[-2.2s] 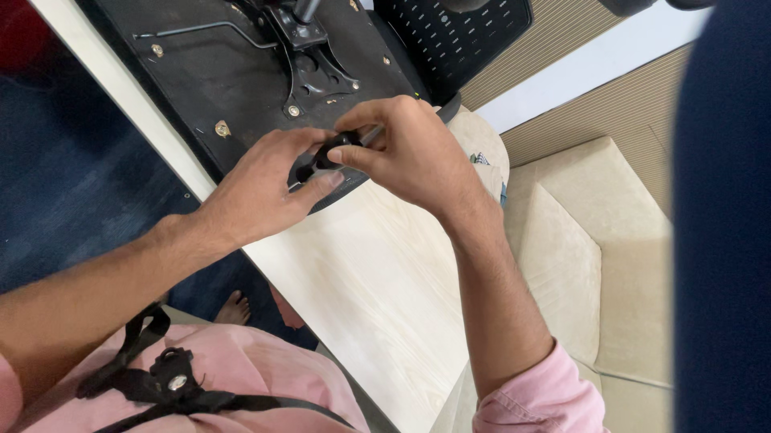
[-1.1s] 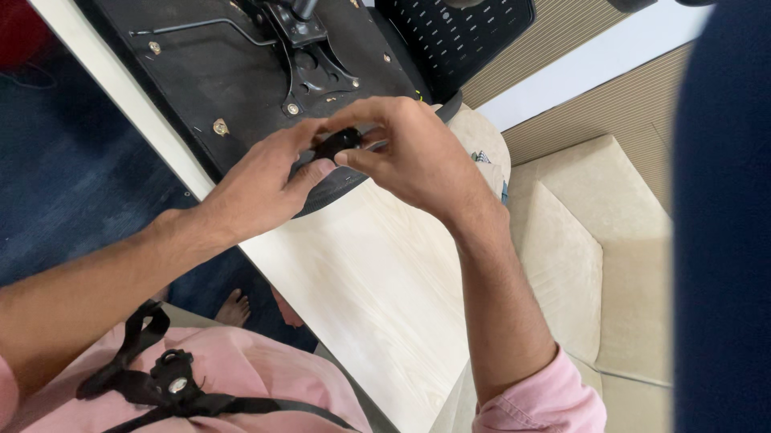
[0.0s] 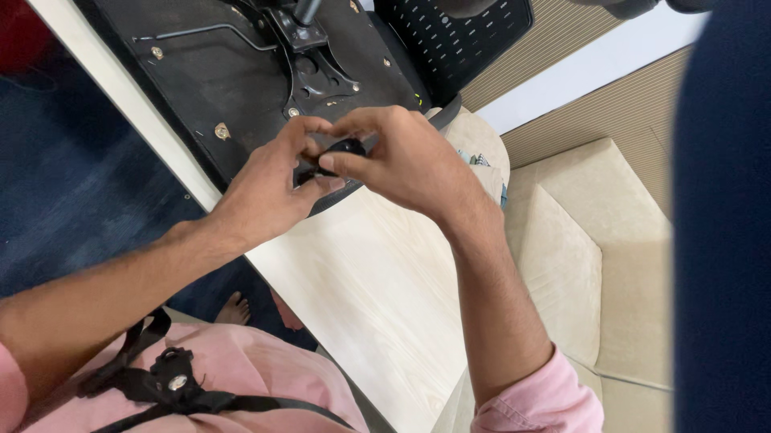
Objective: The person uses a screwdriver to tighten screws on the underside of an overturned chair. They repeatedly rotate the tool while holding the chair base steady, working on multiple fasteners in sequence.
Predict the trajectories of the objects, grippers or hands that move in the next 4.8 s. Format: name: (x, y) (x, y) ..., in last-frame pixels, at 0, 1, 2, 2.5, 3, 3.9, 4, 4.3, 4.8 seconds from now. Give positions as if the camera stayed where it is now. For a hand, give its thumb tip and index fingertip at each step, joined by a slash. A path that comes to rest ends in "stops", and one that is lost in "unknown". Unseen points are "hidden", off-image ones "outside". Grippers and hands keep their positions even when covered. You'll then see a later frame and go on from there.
black-handled screwdriver: (342, 150) (331, 163) (335, 144) (308, 158) (308, 158) (322, 142) (324, 145) (326, 153) (315, 150)
left hand: (336, 181)/(325, 139) (339, 191)/(327, 139) (327, 178)/(320, 168) (320, 179)/(308, 178) (319, 187)/(305, 170) (321, 175)/(323, 133) (317, 174)/(321, 145) (327, 187)/(318, 152) (321, 186)/(311, 150)
right hand: (329, 168)/(335, 136) (334, 159)/(349, 148) (309, 145)/(339, 125) (315, 127)/(328, 133) (320, 138)/(316, 114) (335, 145)/(350, 113) (336, 141)/(345, 113) (334, 147)/(348, 116) (314, 155)/(320, 146)

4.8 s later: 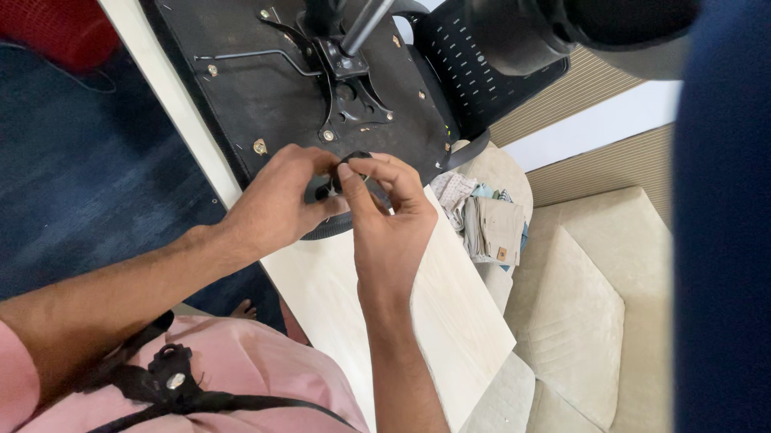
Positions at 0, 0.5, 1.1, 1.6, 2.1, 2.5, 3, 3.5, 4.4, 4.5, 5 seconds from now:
black-handled screwdriver: (347, 168) (354, 176) (363, 178) (364, 172) (358, 172) (358, 166) (357, 167) (374, 165) (357, 172) (361, 165) (359, 174)
left hand: (348, 203)/(343, 168) (352, 212)/(351, 180) (354, 203)/(353, 178) (352, 195)/(358, 164) (349, 196)/(348, 167) (350, 194)/(345, 166) (352, 194)/(343, 161) (350, 197)/(345, 162) (356, 205)/(338, 173) (355, 197)/(346, 169) (355, 194)/(360, 167)
right hand: (347, 174)/(353, 166) (357, 181)/(371, 156) (381, 171)/(380, 145) (374, 169)/(380, 135) (371, 163)/(375, 134) (369, 169)/(373, 132) (368, 165)/(366, 133) (354, 154)/(373, 139) (352, 174)/(383, 164) (343, 169)/(363, 131) (363, 164)/(369, 137)

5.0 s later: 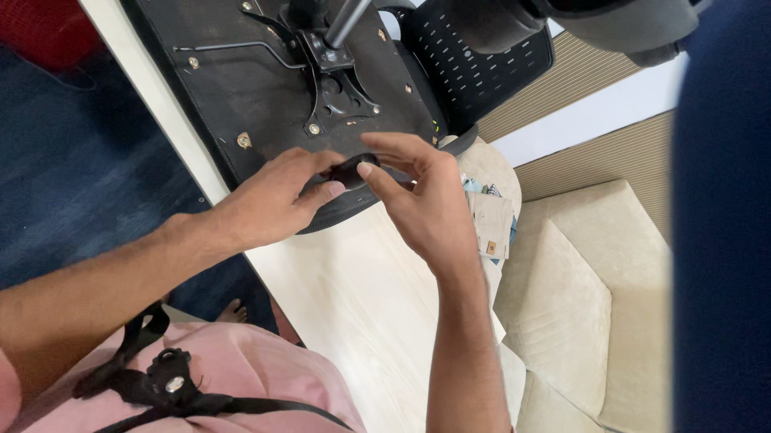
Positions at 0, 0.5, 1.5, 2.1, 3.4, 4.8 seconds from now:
left hand: (348, 191)/(351, 164) (349, 192)/(346, 155) (358, 205)/(357, 157) (362, 204)/(342, 164) (354, 201)/(349, 188) (346, 195)/(334, 167)
right hand: (355, 161)/(361, 133) (345, 172)/(348, 144) (360, 160)/(362, 160) (354, 158)/(368, 171) (357, 158)/(376, 152) (358, 169)/(364, 134)

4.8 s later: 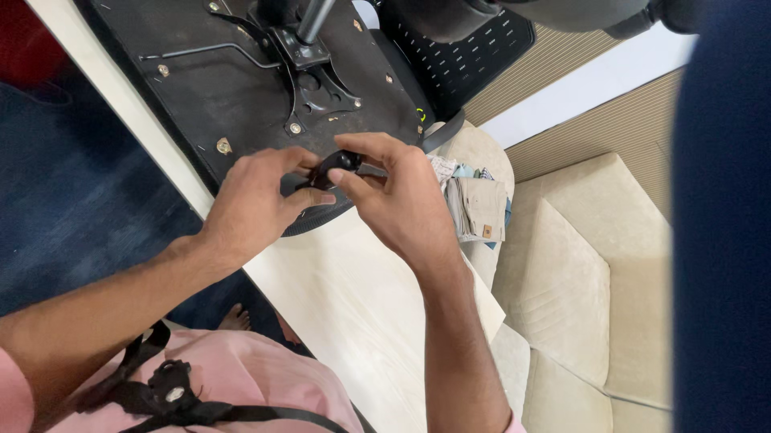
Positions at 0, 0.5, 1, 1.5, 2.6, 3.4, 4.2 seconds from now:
black-handled screwdriver: (335, 167) (343, 173) (340, 171) (333, 184) (343, 175) (338, 180) (340, 182)
left hand: (328, 200)/(314, 172) (334, 195)/(333, 166) (340, 203)/(324, 179) (344, 217)/(318, 182) (346, 200)/(337, 169) (349, 207)/(344, 166) (345, 205)/(337, 183)
right hand: (333, 173)/(337, 137) (345, 178)/(319, 146) (326, 163)/(325, 138) (349, 182)/(353, 160) (353, 192)/(316, 158) (344, 173)/(349, 157) (339, 183)/(334, 160)

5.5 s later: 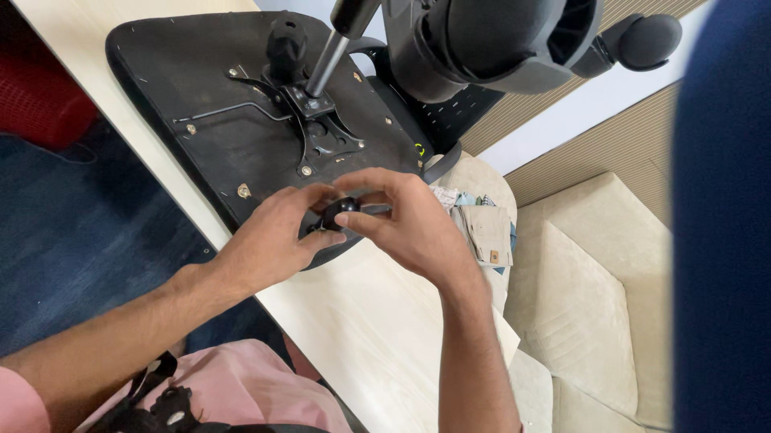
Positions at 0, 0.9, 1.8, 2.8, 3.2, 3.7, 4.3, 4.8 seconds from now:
left hand: (338, 239)/(332, 205) (352, 236)/(337, 205) (348, 238)/(344, 207) (345, 238)/(327, 228) (341, 232)/(323, 214) (348, 230)/(342, 200) (346, 220)/(332, 211) (344, 233)/(338, 215)
right hand: (333, 220)/(336, 188) (336, 201)/(348, 205) (347, 214)/(357, 201) (335, 214)/(328, 191) (334, 209)/(337, 193) (331, 197)/(357, 208) (334, 219)/(335, 198) (338, 221)/(358, 220)

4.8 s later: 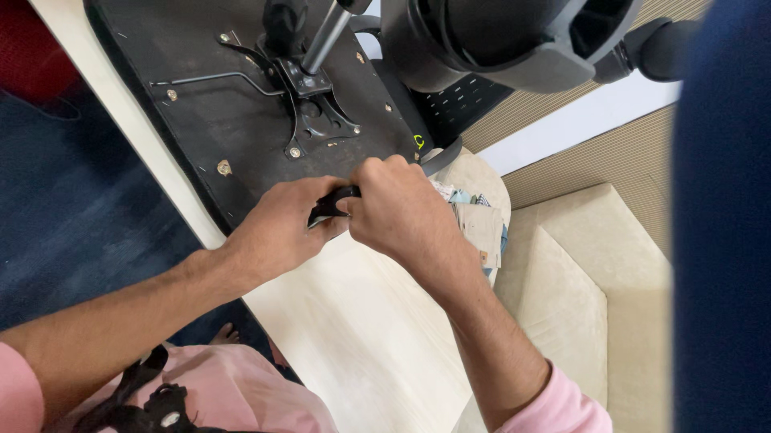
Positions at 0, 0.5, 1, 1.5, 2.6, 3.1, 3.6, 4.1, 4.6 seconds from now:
black-handled screwdriver: (336, 201) (329, 209) (329, 231) (330, 211) (338, 211) (330, 213) (332, 207) stops
left hand: (351, 222)/(345, 203) (348, 229)/(347, 199) (344, 239)/(336, 232) (343, 231)/(339, 222) (357, 226)/(346, 225) (347, 228)/(335, 209) (354, 226)/(339, 220) (352, 227)/(338, 221) (344, 236)/(315, 214)
right hand: (346, 209)/(366, 210) (343, 206)/(372, 209) (319, 200)/(356, 233) (327, 227)/(334, 202) (325, 212)/(340, 203) (329, 185)/(365, 223) (324, 190)/(363, 225) (347, 219)/(327, 186) (335, 200)/(353, 199)

